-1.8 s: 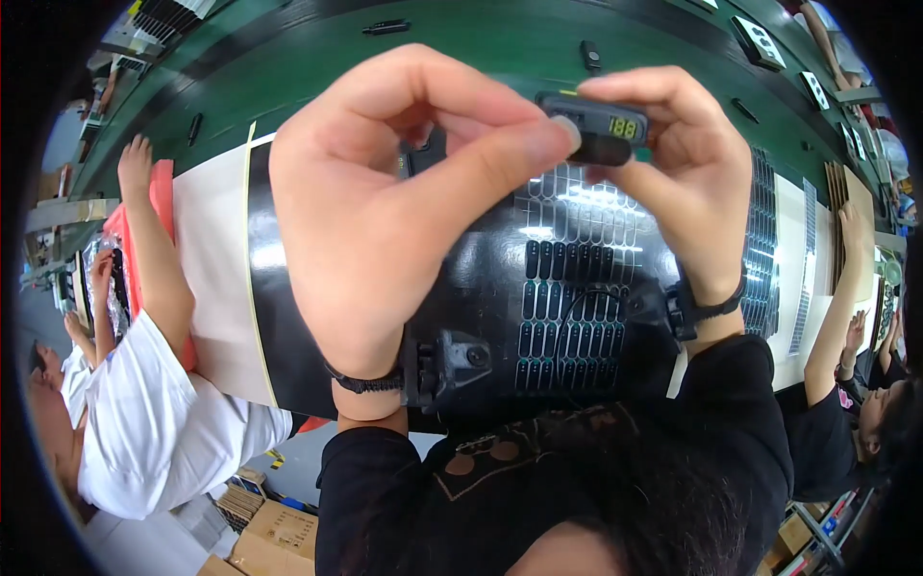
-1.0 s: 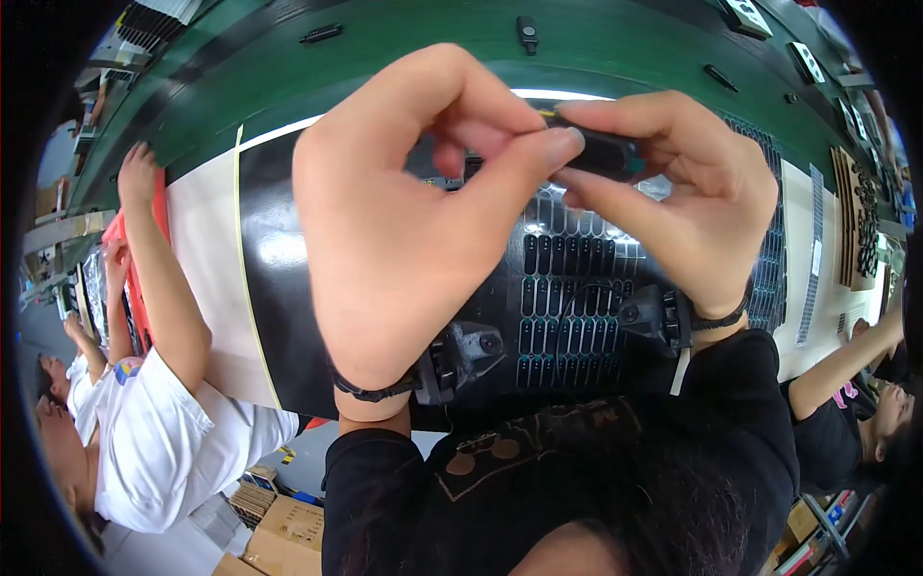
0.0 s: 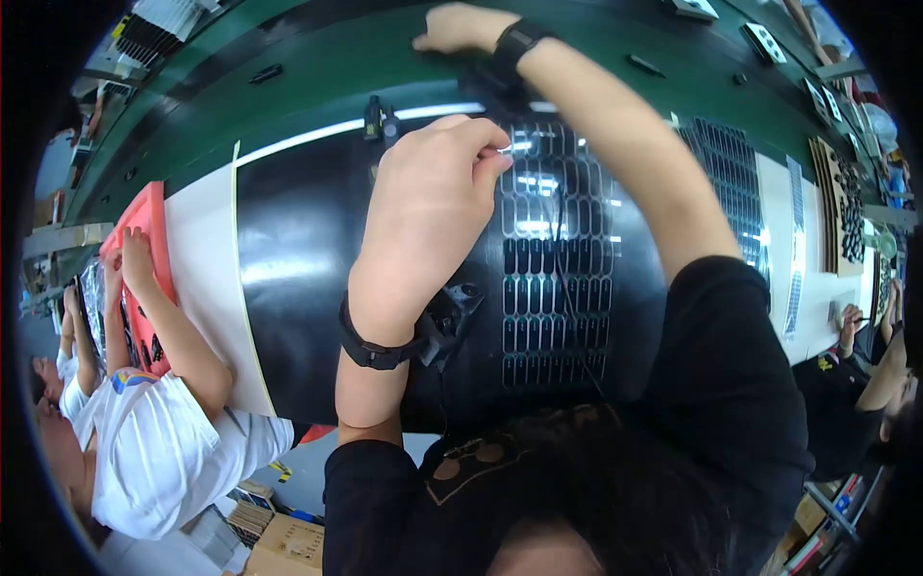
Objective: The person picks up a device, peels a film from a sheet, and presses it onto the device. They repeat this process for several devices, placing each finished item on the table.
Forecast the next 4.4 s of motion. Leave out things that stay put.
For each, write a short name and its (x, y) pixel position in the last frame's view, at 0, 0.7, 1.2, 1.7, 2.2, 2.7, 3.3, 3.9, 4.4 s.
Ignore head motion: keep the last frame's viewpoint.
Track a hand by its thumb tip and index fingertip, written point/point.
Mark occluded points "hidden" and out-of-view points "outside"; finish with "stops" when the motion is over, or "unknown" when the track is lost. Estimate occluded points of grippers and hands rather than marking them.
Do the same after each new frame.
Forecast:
small black device with display: (321, 111) (176, 162) stops
small black device with display: (515, 129) (521, 178) (541, 155) (537, 143) (535, 140) (459, 113) (205, 115) stops
small black device with display: (645, 65) (645, 65) (645, 65) (645, 65) (645, 65) (645, 65) (411, 52) (528, 114) (532, 120)
black oval film: hidden hidden (561, 174) (556, 148) (550, 145) (462, 114) hidden hidden hidden
black oval film: hidden hidden (463, 22) (450, 26) (454, 29) (354, 36) (412, 102) (529, 120) (535, 127)
left hand: (484, 163)/(476, 144) (528, 265)/(525, 257) (506, 160)/(436, 59) (498, 128)/(426, 51) (496, 135)/(439, 52) (438, 103)/(383, 55) (361, 108)/(349, 120) (457, 126)/(445, 143) (457, 126)/(439, 145)
right hand: (399, 51)/(421, 43) (522, 168)/(514, 171) (536, 165)/(531, 108) (541, 172)/(533, 109) (540, 166)/(528, 109) (477, 87)/(454, 81) (400, 69)/(405, 50) (530, 149)/(529, 81) (535, 157)/(540, 86)

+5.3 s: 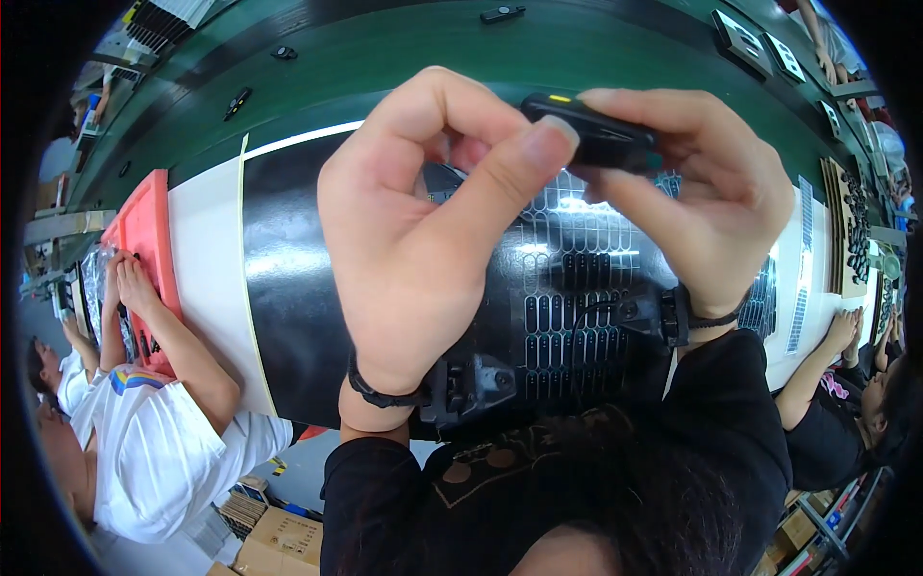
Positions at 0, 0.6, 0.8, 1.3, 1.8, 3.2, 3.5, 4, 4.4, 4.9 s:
small black device with display: (591, 135) (587, 157) (566, 130) (414, 68) (318, 117) stops
small black device with display: (502, 14) (502, 14) (502, 14) (502, 14) (338, 20) (505, 98) (544, 67) stops
small black device with display: (469, 160) (469, 160) (469, 160) (469, 160) (469, 160) (469, 160) (469, 160) (469, 160) (506, 162) (588, 174)
black oval film: hidden hidden hidden hidden hidden hidden hidden hidden (466, 197) (587, 212)
black oval film: hidden hidden hidden hidden hidden hidden hidden hidden (461, 240) (548, 267)
left hand: (540, 140)/(523, 153) (533, 147)/(508, 167) (511, 123)/(487, 147) (387, 81)/(374, 87) (332, 114)/(308, 77) (512, 109)/(497, 106) (559, 191)/(542, 179) (609, 322)/(603, 323) (432, 206)/(407, 176) (511, 203)/(502, 190)
right hand: (596, 171)/(603, 101) (596, 186)/(603, 113) (592, 164)/(596, 94) (485, 49)/(477, 36) (376, 26)/(377, 11) (539, 123)/(540, 81) (576, 117)/(577, 81) (577, 202)/(570, 158) (462, 166)/(488, 149) (568, 205)/(566, 138)

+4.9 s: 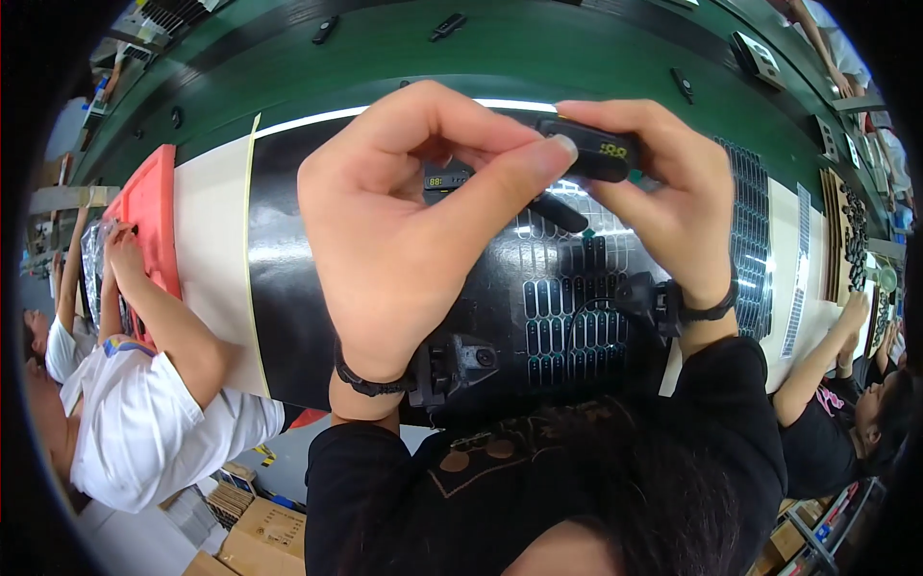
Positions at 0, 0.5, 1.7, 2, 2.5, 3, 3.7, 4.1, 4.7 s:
small black device with display: (591, 147) (611, 171) (342, 33) stops
small black device with display: hidden hidden (498, 173) (472, 178) (494, 117) (567, 125) (542, 107) (497, 68) (453, 37)
small black device with display: (682, 85) (682, 85) (682, 85) (682, 85) (682, 85) (682, 85) (682, 85) (634, 138) (593, 182)
black oval film: (591, 166) (619, 177) hidden hidden hidden hidden hidden hidden hidden
black oval film: (557, 213) (575, 223) (449, 126) (442, 118) (478, 121) (576, 130) (546, 110) hidden hidden
left hand: (526, 157)/(520, 144) (553, 164)/(547, 153) (422, 104)/(410, 69) (412, 102)/(401, 65) (444, 116)/(426, 66) (517, 131)/(482, 64) (518, 110)/(503, 102) (453, 89)/(436, 95) (594, 235)/(594, 235)
right hand: (573, 173)/(572, 114) (586, 196)/(588, 124) (527, 162)/(493, 139) (523, 165)/(497, 136) (501, 154)/(483, 133) (569, 160)/(565, 94) (561, 110)/(539, 78) (418, 39)/(457, 27) (614, 172)/(601, 163)

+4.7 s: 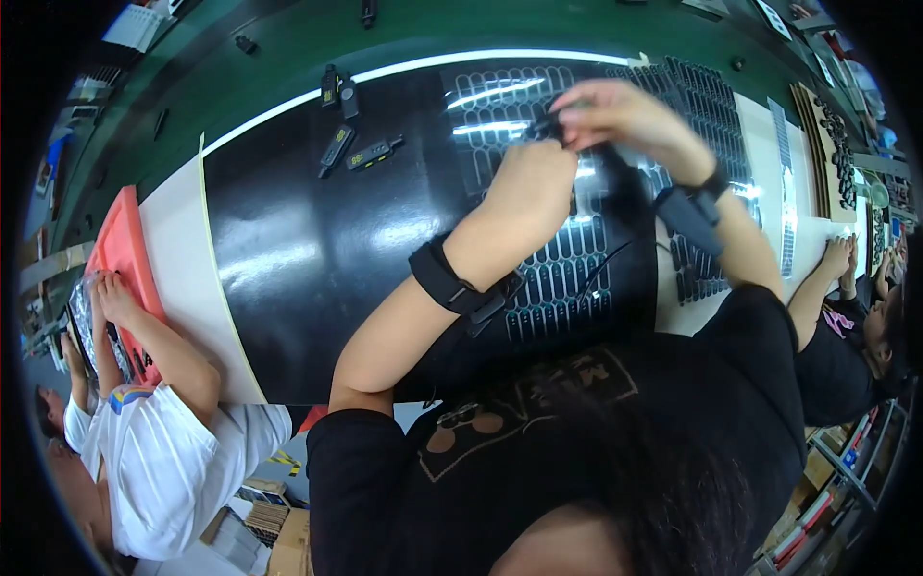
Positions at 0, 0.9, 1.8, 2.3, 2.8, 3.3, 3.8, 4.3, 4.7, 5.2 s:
small black device with display: (545, 127) (593, 76) (450, 30) (249, 81) stops
small black device with display: outside outside outside outside outside (486, 28) (501, 35) (333, 36) stops
clear sheet of black oval films: (548, 223) (548, 223) (548, 223) (548, 223) (548, 223) (548, 223) (548, 223) (548, 223) (559, 192) (541, 189)
black oval film: hidden outside outside (430, 2) (508, 39) (536, 56) (515, 44) hidden hidden hidden
left hand: (558, 184)/(558, 183) (524, 83)/outside (440, 41)/(398, 5) (401, 45)/(382, 33) (426, 44)/(408, 23) (457, 52)/(438, 33) (493, 33)/(476, 34) (501, 214)/(470, 199) (511, 224)/(479, 200) (500, 240)/(486, 243)
right hand: (566, 113)/(552, 106) (580, 123)/(567, 48) (495, 36)/(462, 13) outside (514, 79)/(503, 2) (529, 87)/(521, 13) (523, 53)/(511, 11) (677, 188)/(656, 152) (591, 200)/(571, 190) (572, 222)/(560, 212)

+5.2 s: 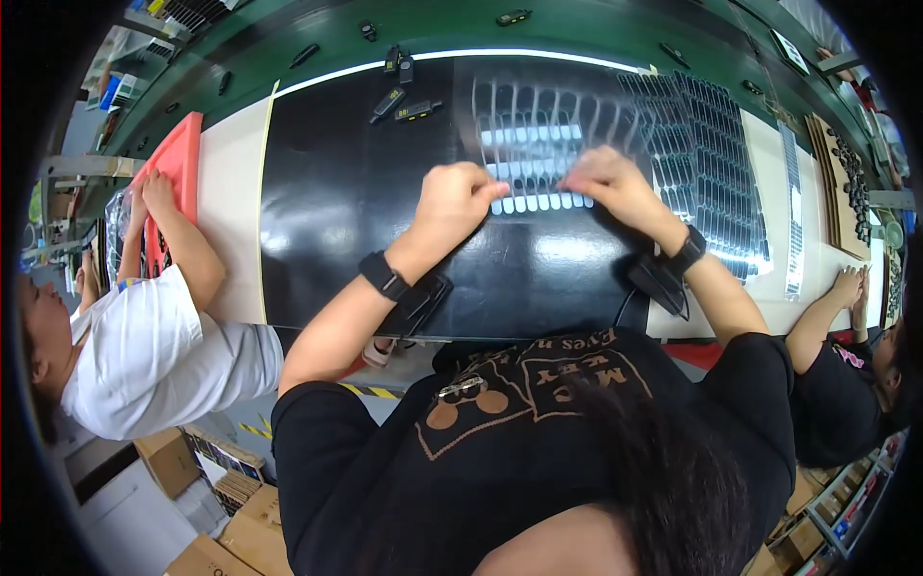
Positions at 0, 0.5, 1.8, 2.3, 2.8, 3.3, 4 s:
small black device with display: (513, 17) (513, 17) (513, 17) (513, 17) (513, 17) (333, 40) (379, 87)
clear sheet of black oval films: (545, 147) (521, 133) (567, 130) (560, 131) (554, 121) (532, 112) (580, 112)
left hand: (507, 190)/(495, 193) (552, 246)/(545, 172) (500, 159)/(500, 160) (530, 165)/(502, 158) (538, 220)/(528, 152) (345, 43)/(328, 28) (500, 154)/(510, 131)
right hand: (573, 183)/(563, 175) (559, 178)/(567, 165) (605, 169)/(599, 167) (588, 156)/(608, 154) (587, 157)/(604, 136) (601, 171)/(605, 160) (629, 165)/(622, 153)

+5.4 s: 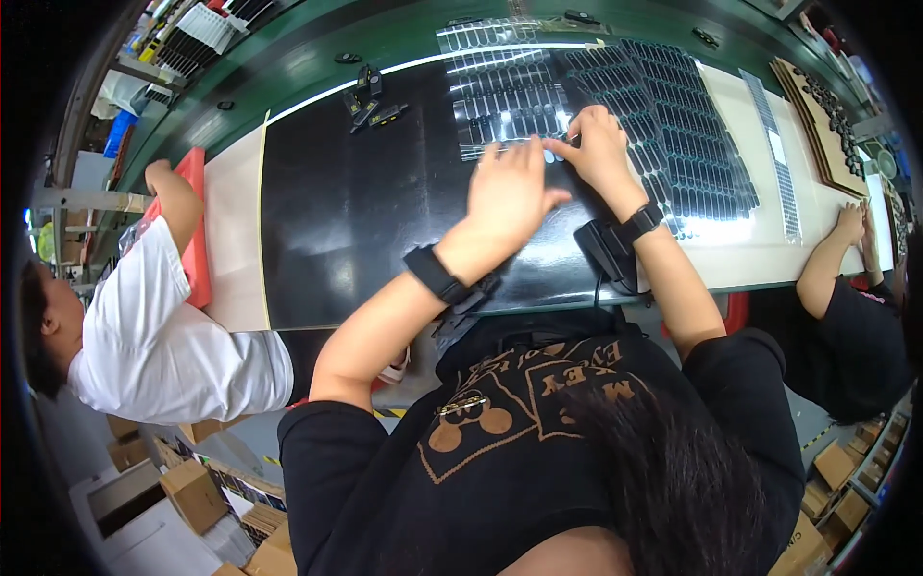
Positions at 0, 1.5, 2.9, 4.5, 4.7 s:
small black device with display: (581, 17) (581, 17) (472, 38) outside outside
clear sheet of black oval films: (505, 98) (515, 113) (488, 84) stops
left hand: (547, 182)/(521, 155) (439, 59)/(429, 49) (452, 56)/(445, 15) (431, 30)/(412, 11) (433, 25)/(417, 29)
right hand: (549, 144)/(575, 142) (543, 92)/(531, 54) (492, 56)/(490, 62) (476, 0)/outside (496, 20)/(504, 9)

